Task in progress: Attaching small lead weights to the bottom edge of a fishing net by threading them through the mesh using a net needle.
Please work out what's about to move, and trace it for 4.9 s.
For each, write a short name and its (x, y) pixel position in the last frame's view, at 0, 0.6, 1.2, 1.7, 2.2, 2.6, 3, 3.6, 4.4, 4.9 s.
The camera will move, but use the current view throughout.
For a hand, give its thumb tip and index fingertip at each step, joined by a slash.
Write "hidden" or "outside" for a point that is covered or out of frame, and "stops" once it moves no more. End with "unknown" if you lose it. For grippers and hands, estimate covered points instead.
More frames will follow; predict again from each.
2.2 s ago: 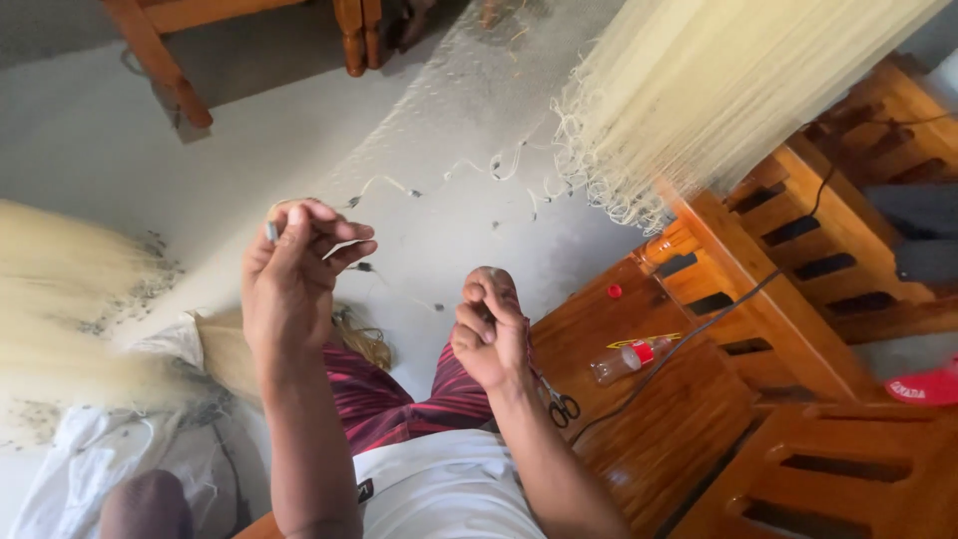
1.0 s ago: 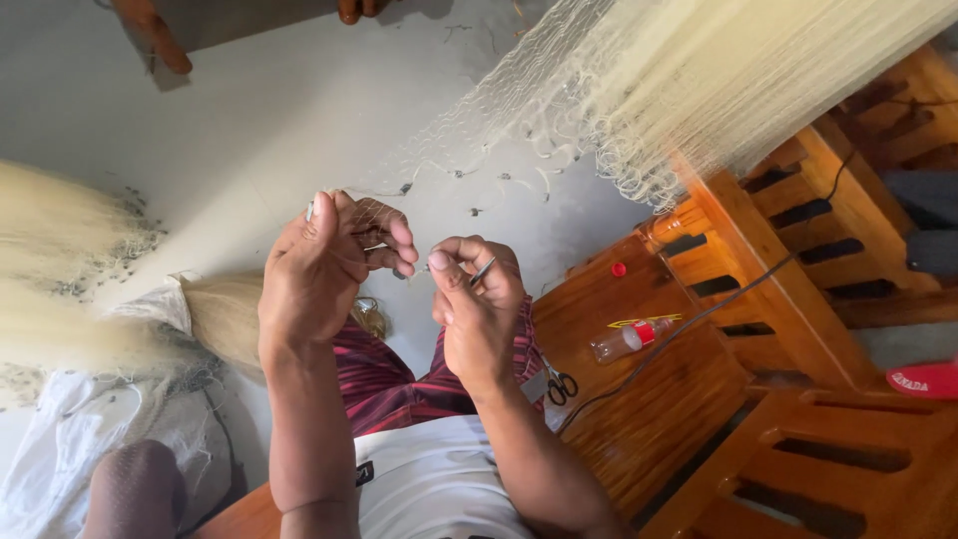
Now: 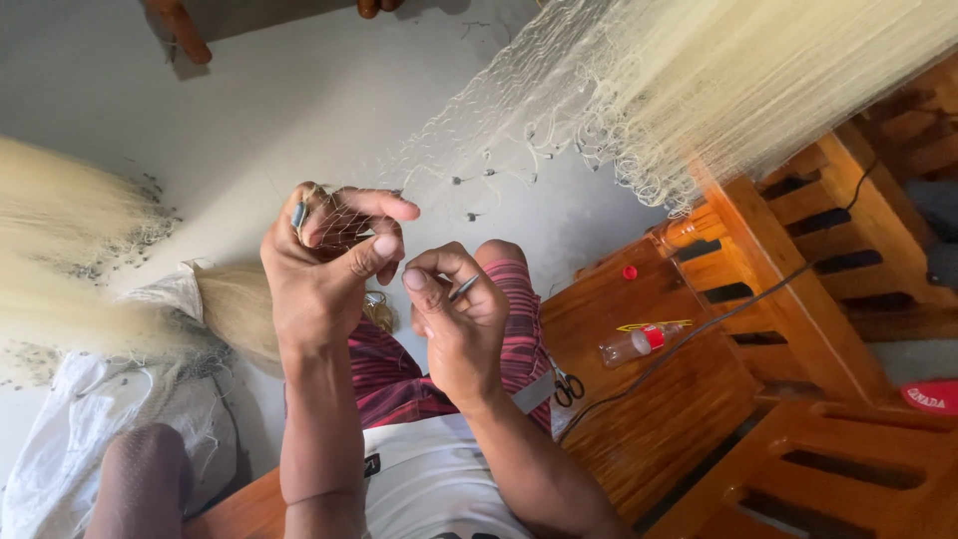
black-handled scissors: (564, 386) (570, 359) (579, 371) (577, 375) (575, 361) (578, 336) (569, 308) (465, 263) (468, 251) (467, 243)
pale yellow fishing net with lead weights: (681, 93) (663, 91) (689, 81) (687, 80) (674, 81) (673, 74) (706, 76) (681, 73) (685, 82) (684, 85)
left hand: (401, 239)/(349, 237) (394, 263)/(315, 263) (362, 241)/(291, 243) (381, 247)/(304, 251) (387, 242)/(314, 248) (397, 243)/(319, 245) (398, 241)/(331, 240) (393, 258)/(315, 255) (408, 256)/(334, 250) (406, 249)/(337, 231)
right hand: (408, 274)/(409, 273) (563, 349)/(563, 348) (576, 373)/(578, 370) (576, 383)/(577, 375) (559, 365)/(553, 350) (573, 363)/(573, 327) (554, 311)/(569, 272) (476, 260)/(475, 239) (484, 252)/(478, 226) (485, 241)/(472, 217)

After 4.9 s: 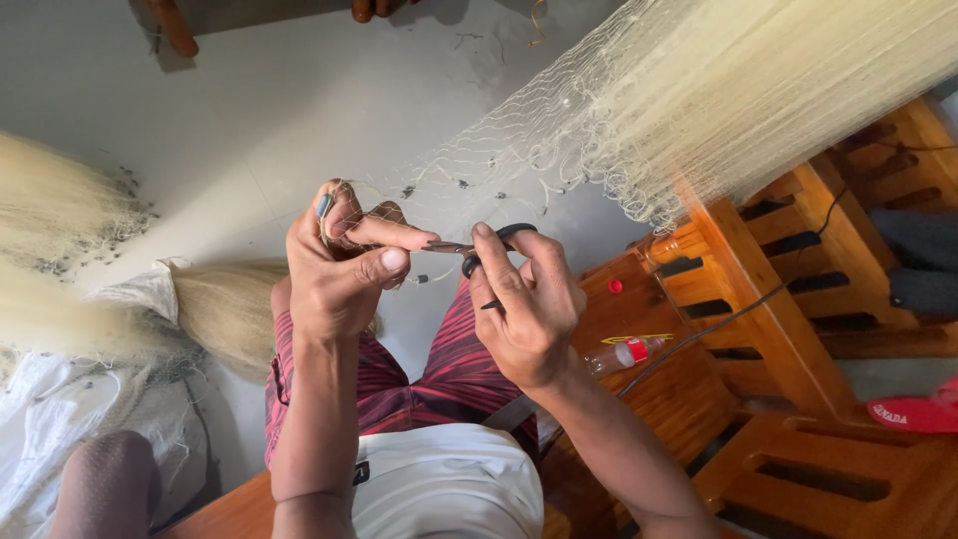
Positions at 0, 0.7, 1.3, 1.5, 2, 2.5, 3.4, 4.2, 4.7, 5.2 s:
black-handled scissors: (476, 250) (546, 274) (547, 365) (545, 356) (547, 394) stops
dark grey net needle: hidden hidden hidden hidden hidden (451, 230) (510, 229) (539, 230) (559, 231) (561, 221)
pale yellow fishing net with lead weights: (686, 108) (679, 104) outside outside outside (747, 7) (771, 35) (770, 32) (788, 17) (775, 15)
left hand: (407, 254)/(338, 234) (413, 217)/(356, 224) (381, 132)/(372, 130) (362, 124)/(351, 112) (401, 158)/(381, 137) (403, 177)/(387, 166) (454, 157)/(469, 183) (495, 126)/(498, 162) (494, 189)/(460, 135) (457, 221)/(422, 187)
right hand: (488, 249)/(478, 225) (540, 270)/(554, 243) (542, 366)/(548, 373) (548, 375)/(543, 369) (397, 185)/(416, 171) (417, 206)/(408, 206) (485, 198)/(478, 200) (521, 218)/(516, 230) (529, 209)/(514, 209) (475, 230)/(461, 235)

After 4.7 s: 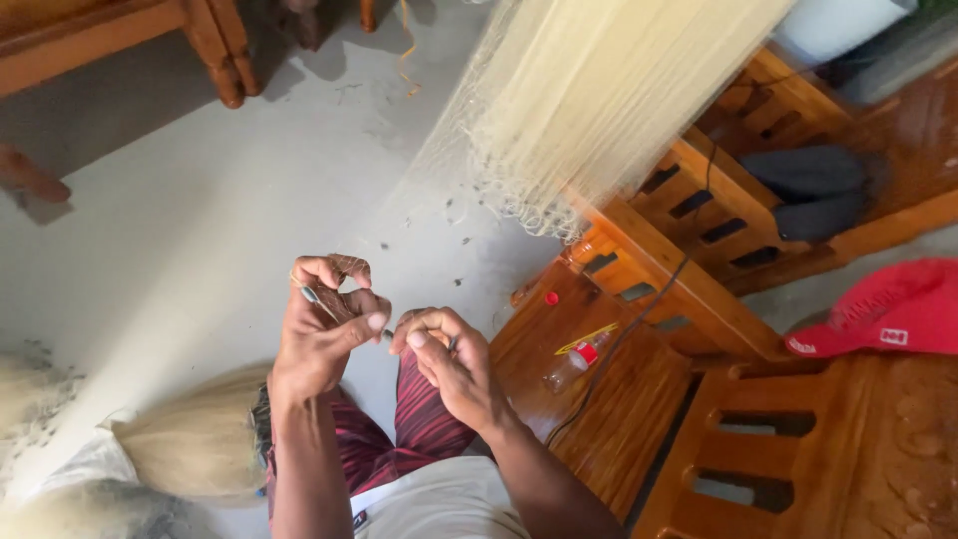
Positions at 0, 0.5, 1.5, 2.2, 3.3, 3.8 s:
dark grey net needle: (449, 344) (442, 349) (422, 360) (350, 361) (346, 397) (378, 383)
pale yellow fishing net with lead weights: (576, 108) (563, 114) (511, 136) (480, 156) (460, 176) (492, 158)
left hand: (380, 319)/(331, 284) (354, 365)/(310, 346) (331, 376)/(271, 369) (298, 377)/(253, 383) (322, 401)/(268, 395) (326, 394)/(265, 390)
right hand: (414, 337)/(402, 338) (373, 370)/(362, 376) (434, 359)/(398, 347) (394, 357)/(315, 371) (373, 403)/(316, 419) (399, 383)/(346, 403)

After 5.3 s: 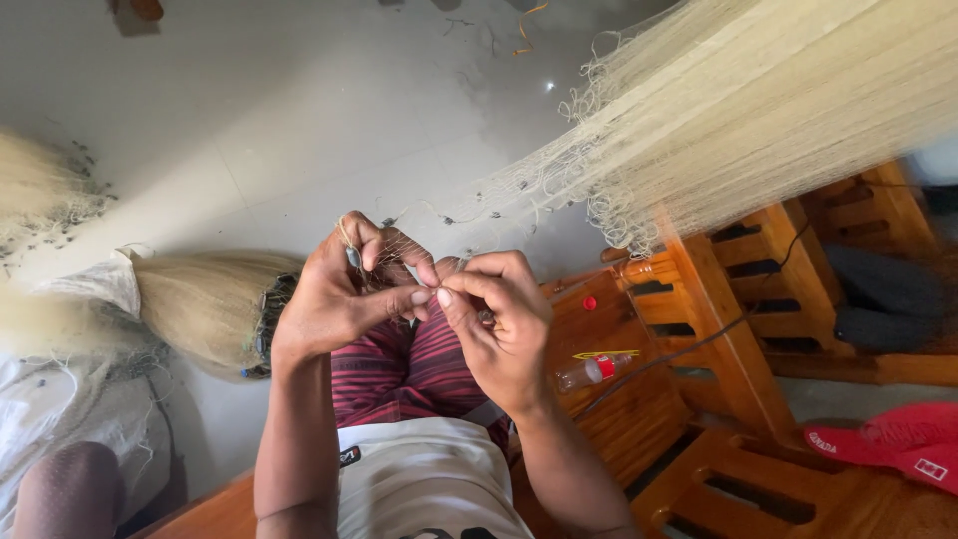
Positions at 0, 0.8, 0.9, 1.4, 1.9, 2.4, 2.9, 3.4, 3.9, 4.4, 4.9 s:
dark grey net needle: (486, 316) (475, 321) (481, 322) (509, 330) (514, 329) (504, 302) (453, 289) (434, 293) (410, 296) (436, 374) (442, 309)
pale yellow fishing net with lead weights: (689, 127) (686, 126) (683, 128) (681, 126) (685, 127) (671, 132) (661, 137) (652, 136) (662, 139) (673, 141) (679, 144)
left hand: (433, 297)/(378, 271) (443, 290)/(388, 273) (434, 283)/(383, 270) (432, 284)/(378, 266) (430, 283)/(371, 264) (431, 278)/(377, 255) (433, 295)/(388, 259) (428, 302)/(384, 265) (424, 305)/(395, 264) (412, 300)/(358, 264) (417, 309)/(366, 274)
right hand: (447, 282)/(445, 280) (443, 286)/(440, 287) (448, 283)/(443, 288) (465, 292)/(466, 295) (474, 294)/(474, 296) (479, 300)/(480, 263) (467, 287)/(449, 274) (452, 294)/(433, 286) (416, 319)/(412, 288) (464, 375)/(465, 357) (440, 315)/(455, 291)

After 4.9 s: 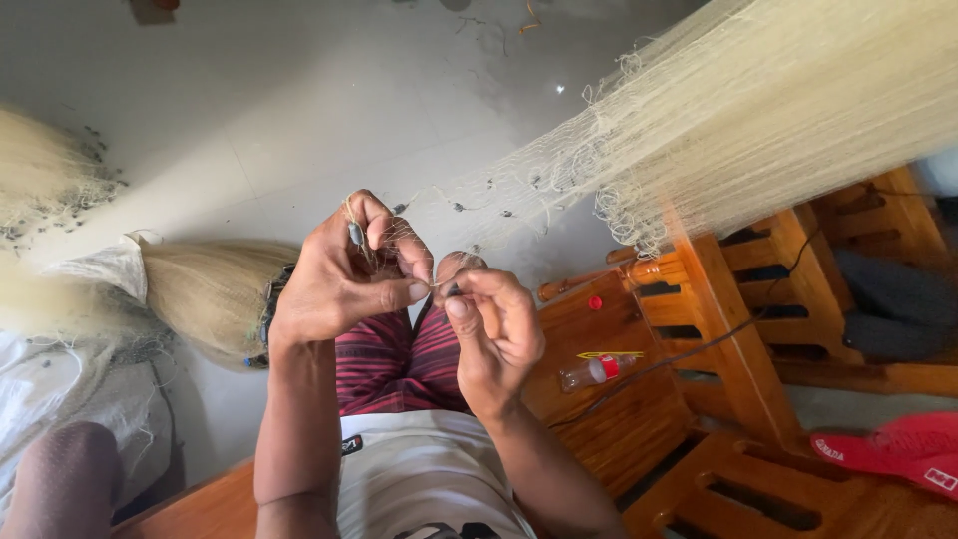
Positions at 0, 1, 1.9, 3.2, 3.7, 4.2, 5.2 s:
dark grey net needle: (455, 290) (585, 352) (487, 348) (550, 323) (533, 329) (509, 330) (509, 334)
pale yellow fishing net with lead weights: (700, 129) (684, 130) (676, 134) (740, 181) (740, 186) (760, 179) (755, 178)
left hand: (429, 291)/(380, 253) (420, 286)/(362, 245) (422, 285)/(363, 248) (464, 321)/(431, 287) (481, 324)/(433, 287) (484, 339)/(445, 295) (473, 337)/(435, 296)
right hand: (453, 297)/(468, 273) (583, 366)/(594, 350) (450, 321)/(436, 319) (525, 323)/(515, 316) (506, 331)/(497, 322) (474, 325)/(474, 311) (477, 327)/(472, 323)

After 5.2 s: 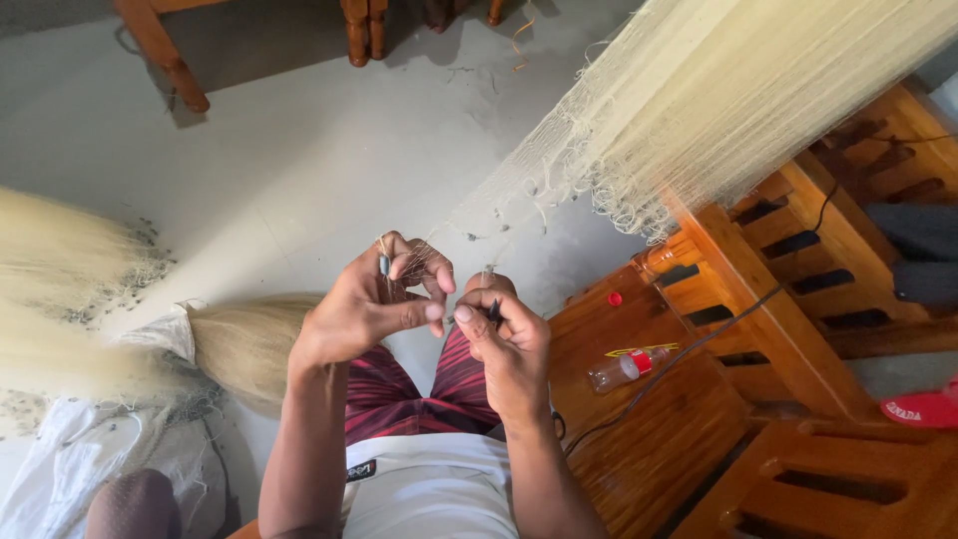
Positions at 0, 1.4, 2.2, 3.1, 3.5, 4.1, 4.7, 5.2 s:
dark grey net needle: (493, 310) (481, 330) (479, 336) (544, 369) hidden hidden (437, 329) (426, 339)
pale yellow fishing net with lead weights: (681, 111) (663, 136) (698, 113) (675, 132) (682, 156) (667, 156) (642, 149) (656, 147)
left hand: (451, 310)/(409, 276) (433, 339)/(399, 299) (429, 334)/(396, 297) (424, 319)/(389, 309) (415, 360)/(392, 322) (437, 334)/(385, 308) (405, 337)/(361, 312) (419, 338)/(384, 312)
right hand: (460, 306)/(456, 305) (450, 328)/(449, 332) (444, 332)/(443, 336) (531, 385)/(523, 351) (342, 506)/(305, 468) (327, 465)/(298, 437) (445, 330)/(438, 312) (436, 359)/(433, 336)

